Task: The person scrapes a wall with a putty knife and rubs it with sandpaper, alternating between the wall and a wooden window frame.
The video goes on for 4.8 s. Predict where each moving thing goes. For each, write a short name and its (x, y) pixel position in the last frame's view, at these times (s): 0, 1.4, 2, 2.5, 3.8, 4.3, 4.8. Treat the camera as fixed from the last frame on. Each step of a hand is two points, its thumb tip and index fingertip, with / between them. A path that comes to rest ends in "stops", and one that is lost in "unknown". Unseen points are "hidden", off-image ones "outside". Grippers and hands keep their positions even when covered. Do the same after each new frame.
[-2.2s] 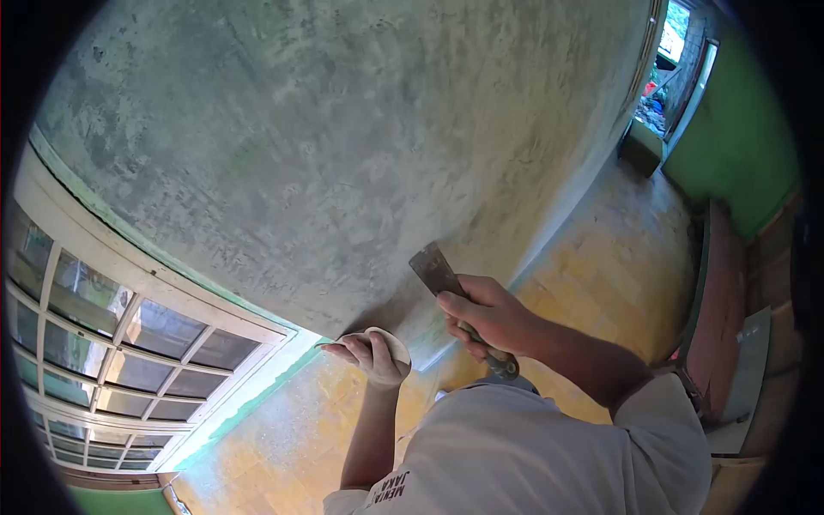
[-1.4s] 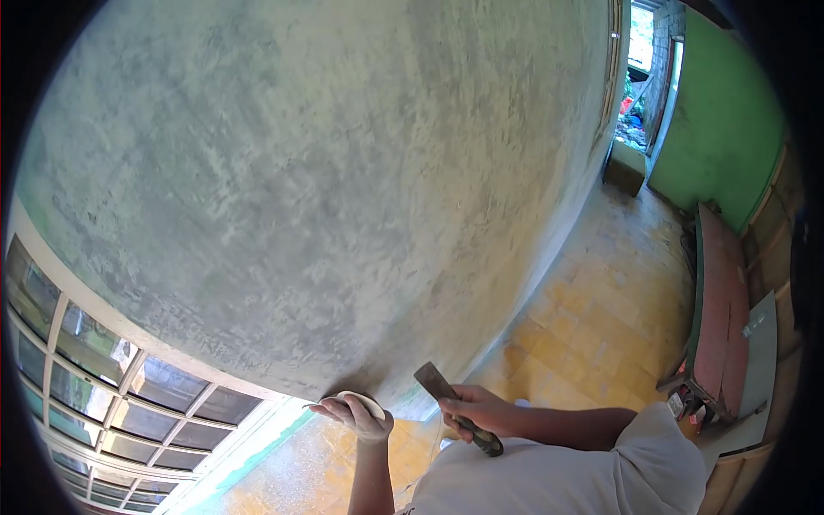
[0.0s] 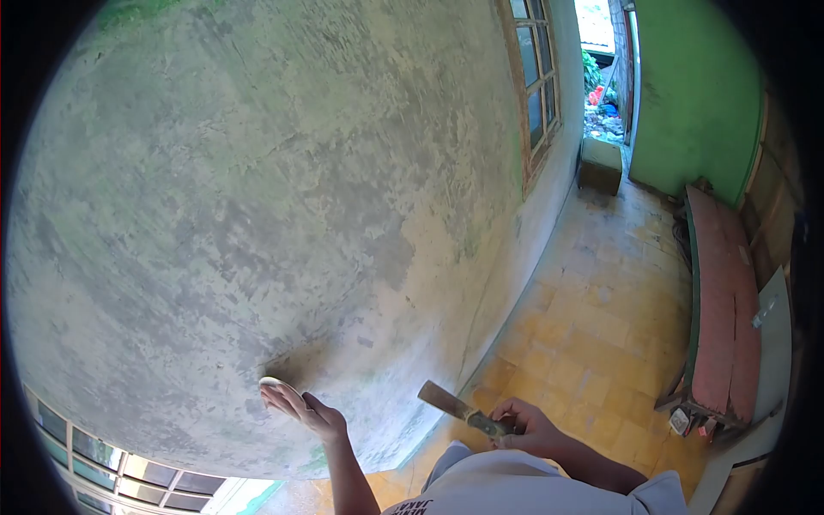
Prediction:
putty knife with green handle: (469, 413) (416, 96) (407, 99) (391, 107) (621, 295) (605, 273) (586, 249)
beige sandpaper sheet: (282, 390) hidden (282, 369) (284, 370) outside outside outside
right hand: (499, 447)/(492, 423) (465, 60)/(451, 74) (452, 62)/(440, 76) (438, 72)/(426, 86) (599, 299)/(602, 301) unknown

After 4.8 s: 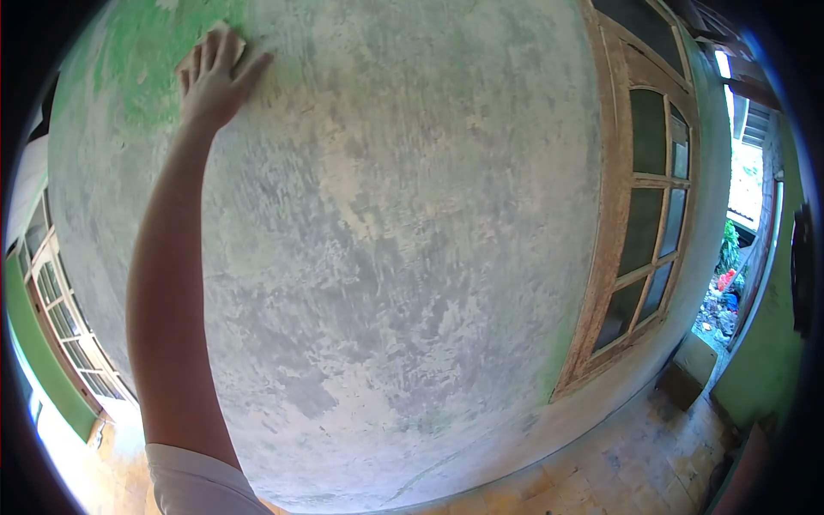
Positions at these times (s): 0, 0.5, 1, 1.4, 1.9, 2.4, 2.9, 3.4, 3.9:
putty knife with green handle: (563, 492) (559, 457) (637, 176) (584, 106) (566, 113) (556, 114) (534, 113) (551, 111) (565, 115)
beige sandpaper sheet: (312, 65) (271, 64) (508, 176) (370, 68) stops
right hand: (539, 513)/outside (552, 457)/(559, 457) (627, 158)/(633, 153) (617, 46)/(598, 59) (605, 72)/(590, 92) (601, 77)/(586, 93) (568, 71)/(573, 86) (566, 77)/(579, 85) (567, 82)/(583, 88)

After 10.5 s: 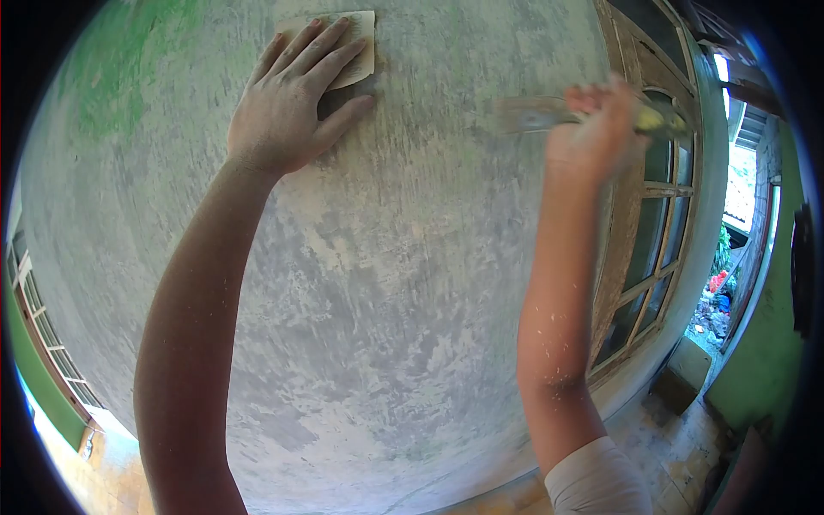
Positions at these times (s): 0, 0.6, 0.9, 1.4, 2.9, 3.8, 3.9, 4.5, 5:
putty knife with green handle: (590, 116) (584, 161) (545, 410) outside (533, 404) (537, 389) (537, 376) (536, 391) (535, 383)
beige sandpaper sheet: hidden (332, 50) (389, 88) (446, 438) (333, 417) (335, 417) hidden hidden hidden
right hand: (594, 75)/(614, 90) (589, 122)/(605, 144) (535, 394)/(547, 401) outside (529, 404)/(527, 408) (533, 375)/(531, 387) stops

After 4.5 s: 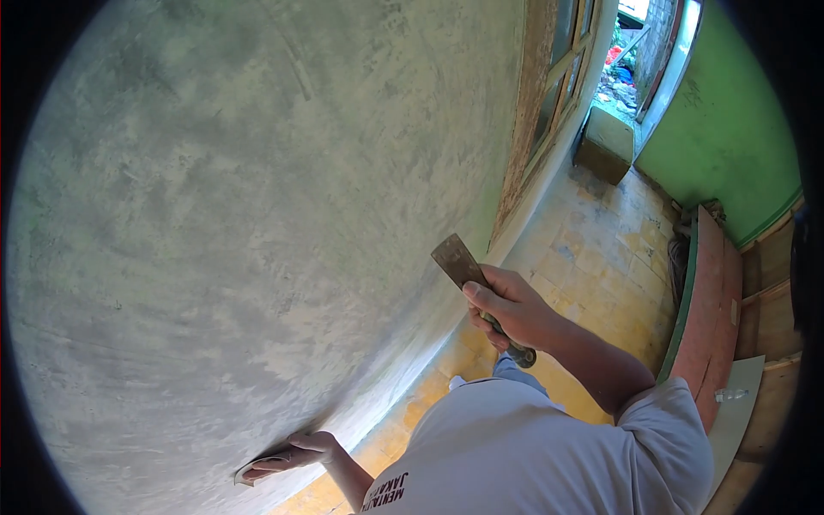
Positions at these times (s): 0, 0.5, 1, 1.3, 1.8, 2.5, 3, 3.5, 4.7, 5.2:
putty knife with green handle: (483, 300) (476, 287) (478, 300) (468, 279) (485, 317) (477, 299) (478, 329) (464, 297) (496, 352) (576, 212)
beige sandpaper sheet: hidden hidden (263, 467) (264, 466) (264, 466) (264, 466) (264, 465) hidden (262, 456) (384, 298)
right hand: (463, 276)/(471, 296) (462, 266)/(469, 292) (459, 281)/(467, 306) (452, 267)/(462, 293) (465, 289)/(474, 312) (461, 281)/(469, 306) (454, 298)/(463, 322) (445, 287)/(458, 312) (542, 368)/(514, 352) (593, 218)/(561, 188)

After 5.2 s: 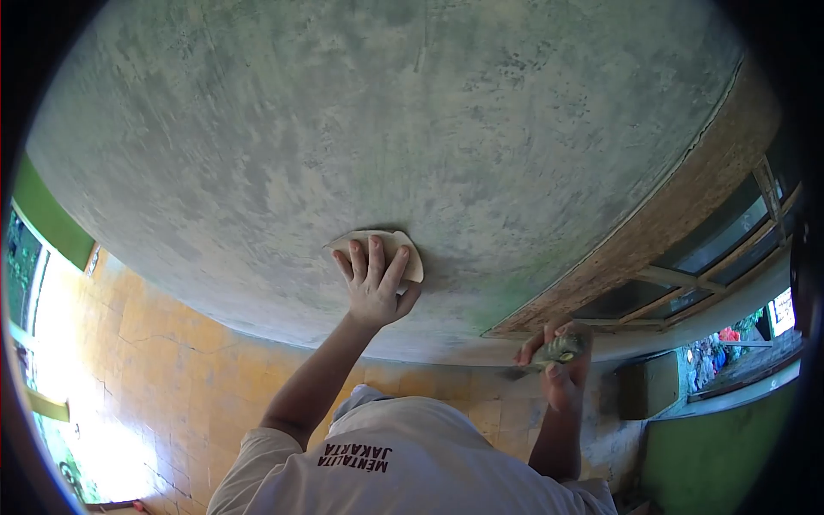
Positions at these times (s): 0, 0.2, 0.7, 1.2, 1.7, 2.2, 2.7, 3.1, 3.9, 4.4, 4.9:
putty knife with green handle: (546, 357) (569, 340) (640, 324) (663, 298) (679, 291) (670, 275) (680, 290) (659, 298) (658, 305) (664, 305) (673, 315)
right hand: (550, 372)/(558, 331) (575, 365)/(585, 311) (647, 387)/(661, 329) (689, 362)/(682, 314) (711, 363)/(701, 323) (703, 296)/(694, 309) (714, 310)/(704, 315) (682, 307)/(677, 312) (677, 315)/(670, 319) (689, 317)/(676, 318) (697, 324)/(689, 335)

